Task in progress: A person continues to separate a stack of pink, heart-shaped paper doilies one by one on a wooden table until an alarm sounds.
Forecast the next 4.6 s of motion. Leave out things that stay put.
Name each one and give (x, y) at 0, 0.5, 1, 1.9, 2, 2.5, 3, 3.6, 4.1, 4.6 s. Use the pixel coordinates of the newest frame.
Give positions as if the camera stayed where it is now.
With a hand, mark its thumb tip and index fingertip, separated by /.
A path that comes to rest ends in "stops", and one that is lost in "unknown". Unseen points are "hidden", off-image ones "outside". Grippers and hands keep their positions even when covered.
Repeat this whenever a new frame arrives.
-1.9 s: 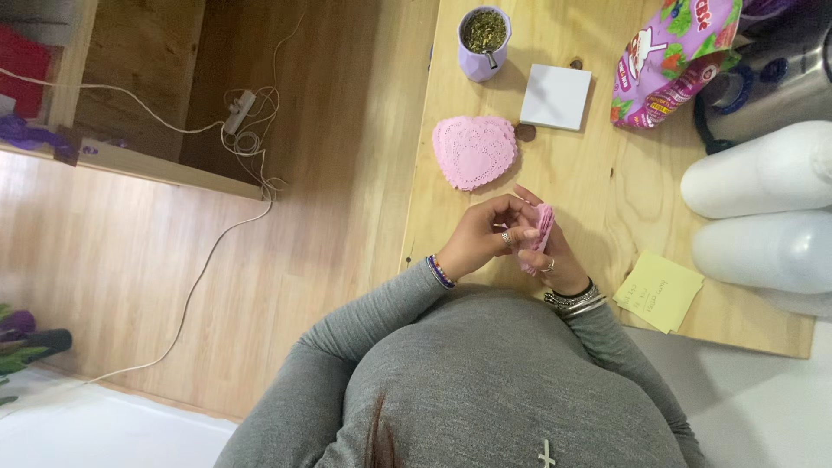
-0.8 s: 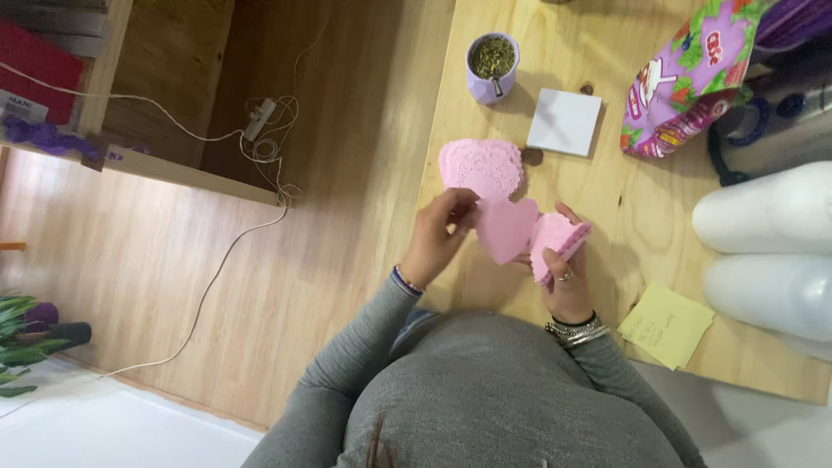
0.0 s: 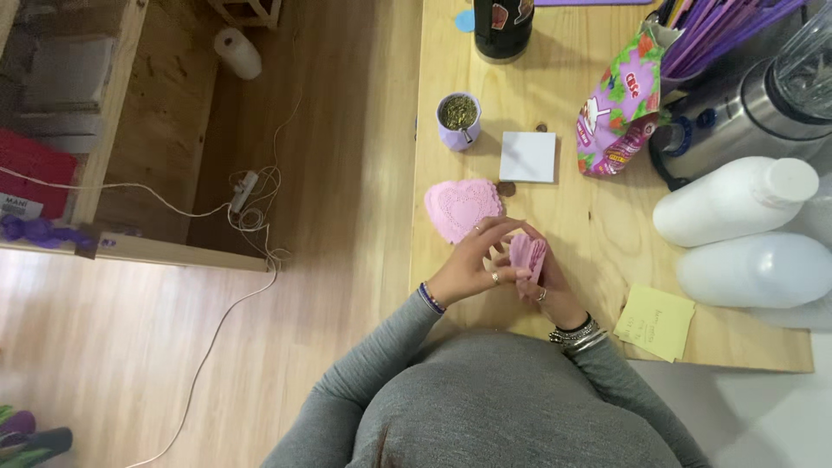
single pink heart doily: hidden hidden hidden hidden (517, 260) (460, 208) (462, 205) hidden hidden hidden
single pink heart doily: hidden hidden hidden hidden hidden hidden hidden (520, 259) (460, 208) (462, 207)
left hand: (528, 275)/(524, 222) (524, 273)/(523, 245) (527, 283)/(520, 256) (523, 280)/(518, 272) (517, 280)/(515, 273) (439, 209)/(425, 206) (534, 282)/(535, 239) (532, 278)/(528, 237) (437, 203)/(433, 189) (535, 287)/(536, 241)
right hand: (514, 287)/(528, 223) (501, 295)/(511, 228) (511, 295)/(519, 233) (510, 291)/(517, 229) (513, 289)/(522, 228) (524, 272)/(541, 226) (528, 283)/(522, 237) (520, 290)/(520, 233) (519, 273)/(531, 227) (518, 290)/(518, 225)

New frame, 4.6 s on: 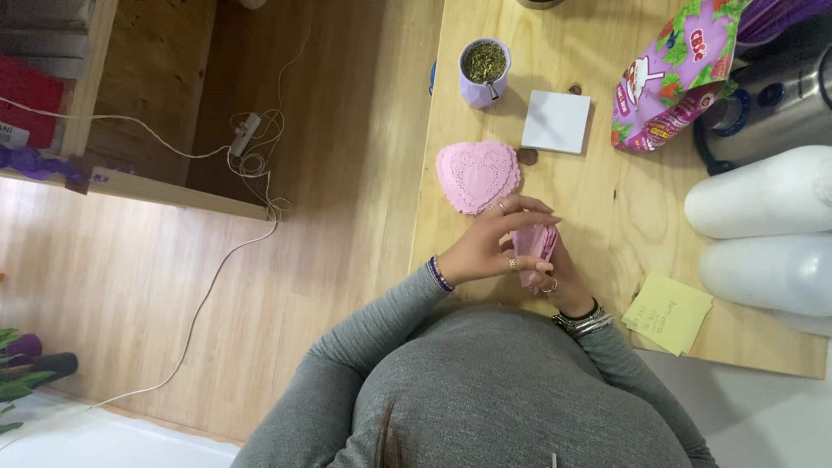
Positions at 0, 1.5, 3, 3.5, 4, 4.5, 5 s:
stack of pink heart doilies: (537, 248) (556, 246) (547, 249) (550, 248) (552, 247) (555, 242) (555, 237)
single pink heart doily: hidden (534, 239) (476, 172) hidden hidden hidden hidden
single pink heart doily: hidden hidden hidden hidden hidden (536, 239) (471, 172)
left hand: (549, 270)/(557, 220) (528, 241)/(524, 235) (551, 251)/(555, 215) (551, 247)/(558, 216) (552, 240)/(560, 210) (527, 233)/(525, 231) (449, 160)/(433, 150)
right hand: (528, 269)/(535, 198) (533, 265)/(543, 206) (534, 261)/(543, 206) (535, 259)/(543, 209) (534, 258)/(540, 209) (531, 256)/(541, 203) (521, 255)/(561, 200)

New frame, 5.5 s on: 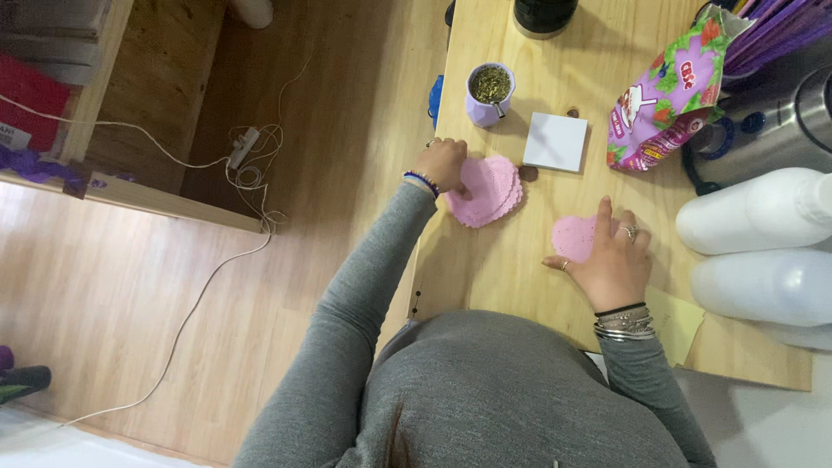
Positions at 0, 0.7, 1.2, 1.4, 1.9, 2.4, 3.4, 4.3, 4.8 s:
loose pile of pink heart doilies: (485, 190) (484, 203) (493, 219) (486, 220) (478, 226) (477, 234) (485, 229) (476, 229) (474, 236)
left hand: (465, 197)/(458, 159) (470, 204)/(471, 174) (488, 234)/(493, 199) (482, 240)/(487, 197) (484, 258)/(487, 208) (490, 272)/(494, 203) (502, 267)/(507, 222) (495, 266)/(502, 223) (492, 270)/(502, 227)
right hand: (546, 264)/(609, 199) (504, 219)/(526, 168) (516, 207)/(513, 180) (525, 202)/(519, 169) (487, 215)/(490, 185) (477, 214)/(477, 193) (489, 216)/(484, 193) (493, 209)/(489, 190) (481, 207)/(479, 196)

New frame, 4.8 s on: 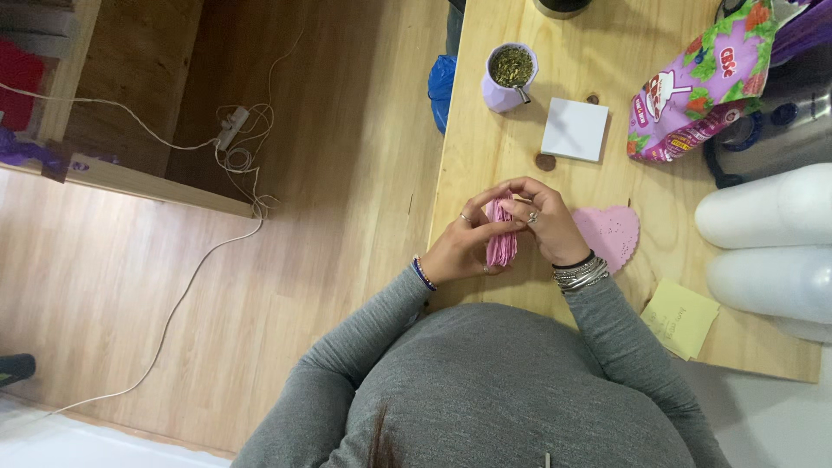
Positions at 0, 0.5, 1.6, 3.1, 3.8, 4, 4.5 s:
loose pile of pink heart doilies: (502, 233) (501, 229) (491, 207) (492, 220) (498, 223) (496, 223) (488, 222)
left hand: (511, 265)/(525, 221) (512, 263)/(522, 226) (513, 232)/(504, 169) (497, 204)/(492, 179) (506, 257)/(506, 191) (504, 247)/(505, 194) (504, 239)/(498, 198)
right hand: (501, 200)/(498, 187) (511, 192)/(493, 188) (506, 225)/(499, 195) (497, 257)/(498, 237) (488, 258)/(500, 220) (488, 260)/(505, 215) (485, 258)/(493, 186)

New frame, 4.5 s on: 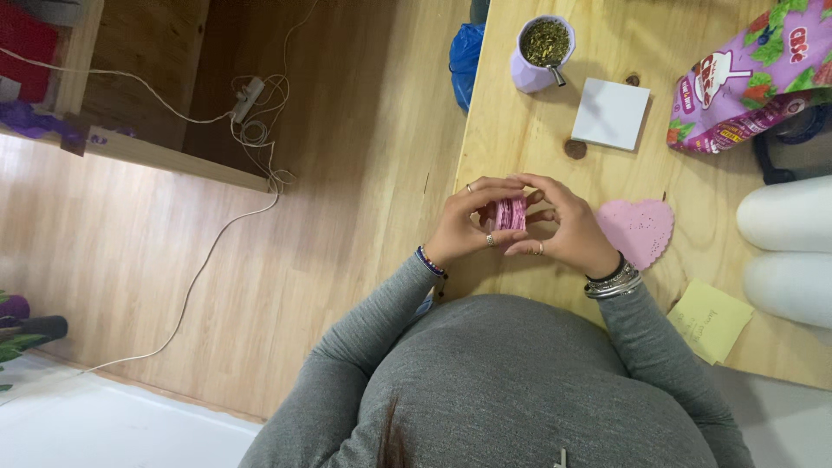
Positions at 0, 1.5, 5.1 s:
loose pile of pink heart doilies: (510, 216) (500, 215) (536, 144)
left hand: (526, 235)/(522, 191) (516, 229)/(510, 197) (614, 247)/(626, 204)
right hand: (505, 253)/(517, 176) (494, 250)/(504, 186) outside

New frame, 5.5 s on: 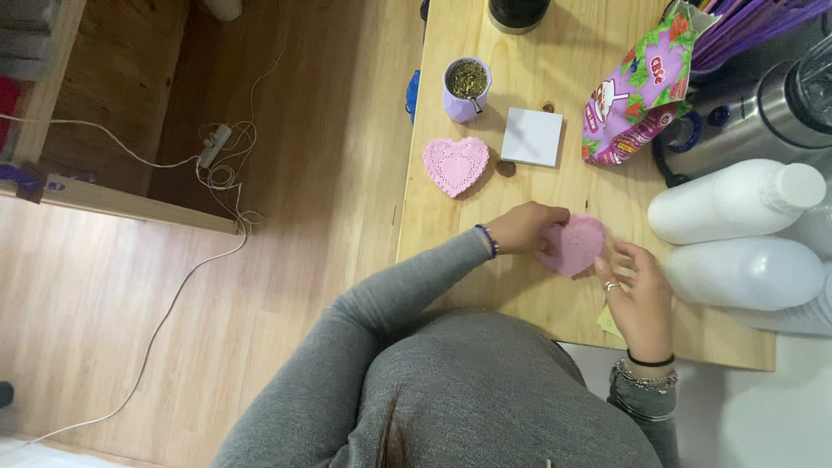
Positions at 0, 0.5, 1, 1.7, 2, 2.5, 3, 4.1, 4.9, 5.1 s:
stack of pink heart doilies: (572, 243) (527, 292) (530, 281) (531, 285) (533, 286) (541, 284) (552, 263) (562, 259) (553, 260) (552, 262)
single pink heart doily: hidden hidden hidden hidden hidden (523, 273) (486, 238) (491, 189) (455, 164) (456, 163)
left hand: (551, 253)/(564, 224) (518, 291)/(539, 246) (528, 291)/(533, 244) (534, 315)/(535, 246) (534, 311)/(533, 244) (531, 292)/(538, 243) (462, 220)/(468, 192) (475, 197)/(469, 177) (452, 182)/(436, 154) (471, 205)/(454, 180)
right hand: (595, 259)/(618, 247) (544, 298)/(511, 244) (489, 320)/(500, 260) (497, 332)/(524, 247) (500, 325)/(525, 246) (504, 322)/(537, 245) (538, 273)/(555, 223) (565, 267)/(558, 226) (551, 273)/(549, 229) (540, 277)/(551, 229)

